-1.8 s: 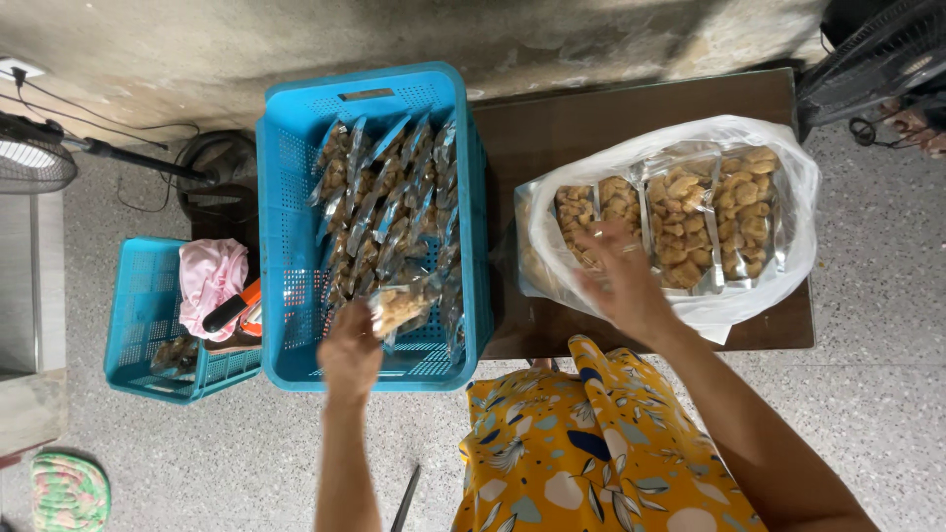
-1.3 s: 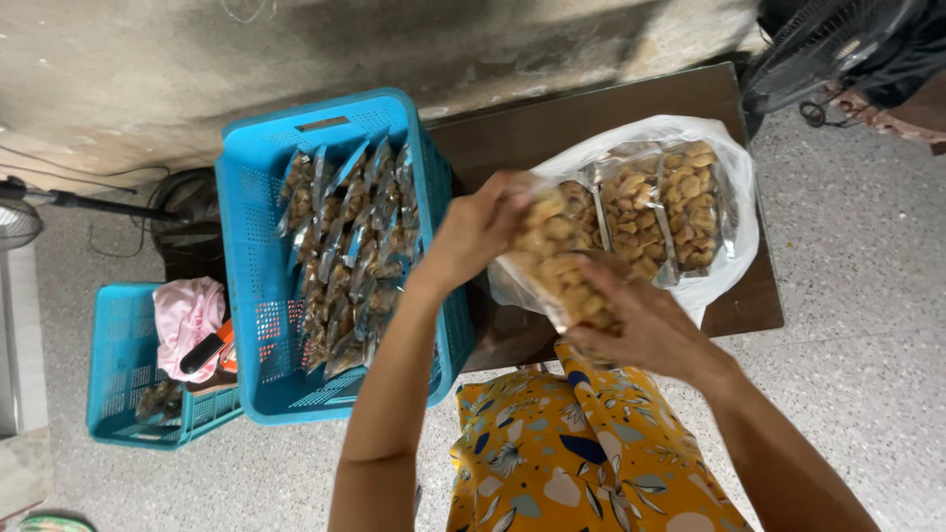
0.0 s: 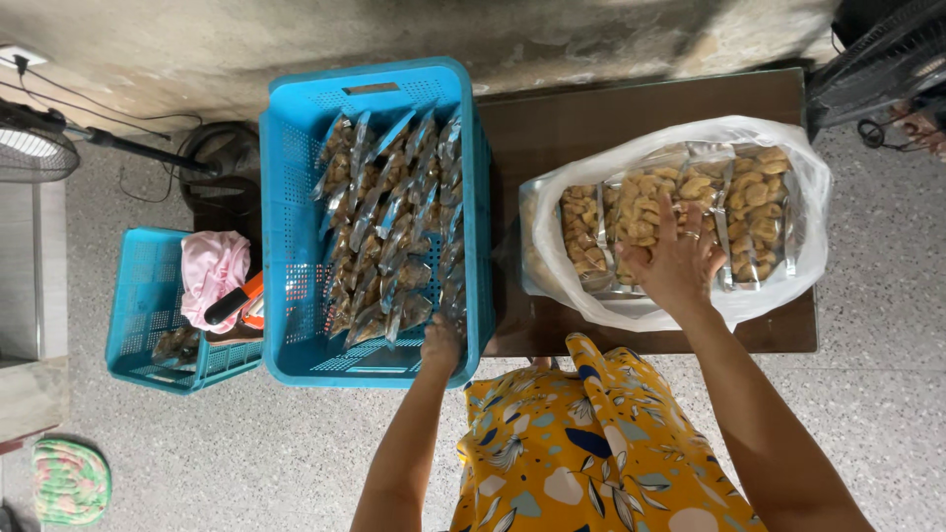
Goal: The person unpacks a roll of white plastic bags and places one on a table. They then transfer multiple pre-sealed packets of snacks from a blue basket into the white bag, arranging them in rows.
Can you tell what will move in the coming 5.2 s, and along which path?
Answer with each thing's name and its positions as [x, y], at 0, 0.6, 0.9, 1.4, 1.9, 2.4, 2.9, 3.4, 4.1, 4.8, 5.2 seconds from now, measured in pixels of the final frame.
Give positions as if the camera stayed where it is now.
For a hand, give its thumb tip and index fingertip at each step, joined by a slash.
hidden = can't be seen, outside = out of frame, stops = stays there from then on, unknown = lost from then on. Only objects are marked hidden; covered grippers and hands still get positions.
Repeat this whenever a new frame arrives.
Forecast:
white plastic bag: [676, 223] [676, 223] [676, 223] [676, 223] [676, 223] [676, 223] [676, 223] [676, 223] [655, 219] [665, 220] [647, 216]
clear snack packet: [452, 303] [411, 316] [598, 257] [608, 208] [594, 217] stops
clear snack packet: hidden hidden hidden hidden hidden [405, 288] [430, 303] [580, 275] [552, 215] [561, 205] [554, 222]
left hand: [457, 326]/[438, 319] [352, 315]/[357, 308] [513, 183]/[517, 180] [547, 249]/[540, 187] [549, 249]/[543, 182] [413, 296]/[400, 280] [403, 304]/[408, 299] [505, 204]/[508, 215] [539, 274]/[512, 206] [545, 214]/[503, 184] [527, 192]/[518, 194]
right hand: [617, 248]/[665, 196] [589, 261]/[616, 189] [593, 338]/[625, 237] [582, 253]/[598, 202] [567, 261]/[590, 209] [588, 243]/[629, 188] [628, 246]/[658, 199] [584, 352]/[587, 243] [531, 281]/[542, 216] [547, 259]/[545, 208] [753, 182]/[851, 144]

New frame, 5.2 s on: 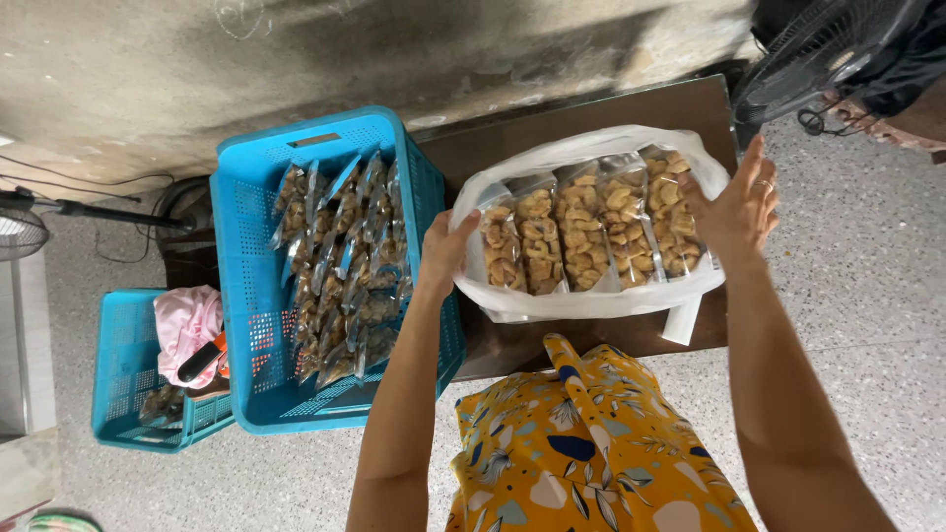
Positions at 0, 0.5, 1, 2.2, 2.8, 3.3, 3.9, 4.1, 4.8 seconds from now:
white plastic bag: [591, 225] [587, 229] [585, 218] [583, 222] [628, 213] [650, 217] [591, 222] [600, 221] [613, 224]
clear snack packet: hidden hidden hidden hidden [396, 303] [346, 296] [789, 163] [837, 197] [695, 214]
left hand: [472, 213]/[467, 216] [414, 207]/[427, 212] [663, 238]/[669, 190] [585, 277]/[567, 213] [423, 284]/[407, 280] [279, 340]/[299, 353] [620, 183]/[629, 177] [628, 166]/[637, 154] [634, 113]/[679, 102]
right hand: [683, 183]/[765, 139] [742, 172]/[731, 173] [746, 160]/[745, 158] [693, 185]/[736, 141] [573, 292]/[573, 275] [581, 272]/[589, 268] [795, 209]/[824, 168] [811, 214]/[882, 189] [676, 206]/[734, 159]

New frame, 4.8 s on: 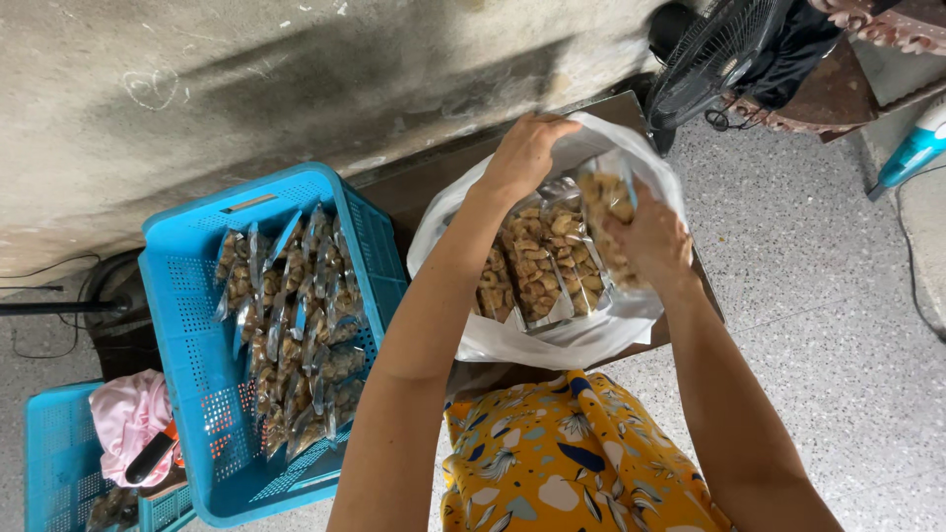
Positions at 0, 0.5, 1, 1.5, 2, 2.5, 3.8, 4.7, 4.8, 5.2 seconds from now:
white plastic bag: [547, 244] [545, 243] [562, 235] [562, 235] [562, 235] [548, 233] [508, 291] [508, 291] [508, 291] [541, 245]
clear snack packet: [615, 225] [616, 236] [598, 236] [628, 206] stops
clear snack packet: hidden hidden hidden [333, 315] [301, 264] [623, 227] [567, 217] stops
clear snack packet: hidden hidden hidden hidden hidden hidden [324, 334] [526, 190] [570, 178] [533, 254]
left hand: [543, 141]/[581, 126] [528, 161]/[556, 143] [314, 320]/[297, 311] [324, 319]/[318, 306] [228, 381]/[238, 381] [587, 365]/[587, 323] [326, 332]/[302, 330] [440, 264]/[443, 262] [483, 266]/[479, 260] [519, 355]/[526, 347]
right hand: [598, 219]/[640, 170] [597, 218]/[638, 167] [583, 213]/[619, 164] [541, 273]/[542, 250] [464, 299]/[422, 259] [600, 191]/[659, 151] [551, 233]/[566, 197] [575, 211]/[583, 169] [612, 204]/[636, 156] [516, 222]/[544, 174]

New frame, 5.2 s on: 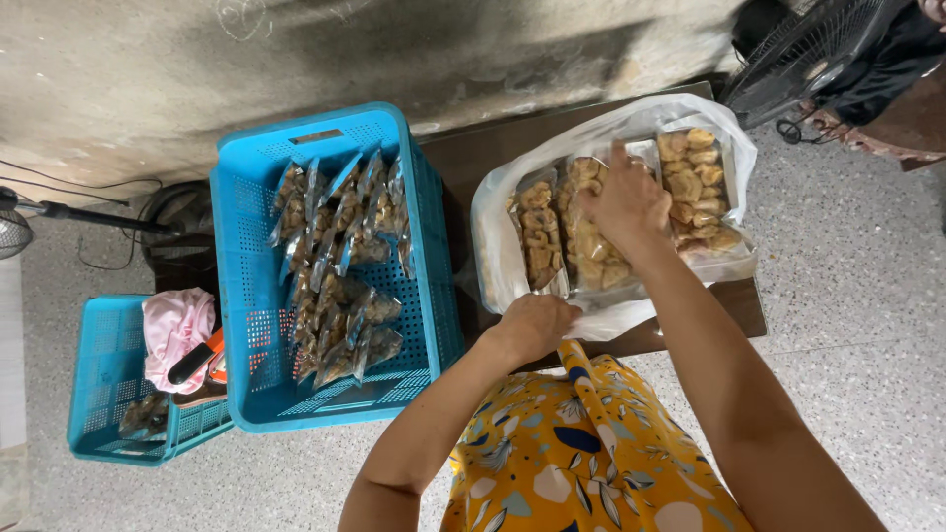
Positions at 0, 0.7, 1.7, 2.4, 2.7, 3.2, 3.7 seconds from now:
white plastic bag: [609, 219] [623, 236] [623, 236] [615, 211] stops
clear snack packet: [596, 229] [587, 184] stops
clear snack packet: hidden [397, 244] [564, 176] [557, 229] [545, 235] [549, 228] [549, 228]
clear snack packet: hidden hidden hidden [376, 310] [376, 310] [372, 338] [371, 325]
left hand: [563, 326]/[571, 320] [417, 242]/[401, 248] [461, 232]/[450, 215] [490, 180]/[515, 137] [485, 185]/[510, 138] [368, 330]/[339, 324] [340, 356]/[340, 350]
right hand: [585, 194]/[621, 151] [591, 218]/[599, 185] [660, 225]/[605, 185] [536, 205]/[582, 153] [524, 216]/[566, 162] [552, 184]/[595, 142] [580, 197]/[605, 160]

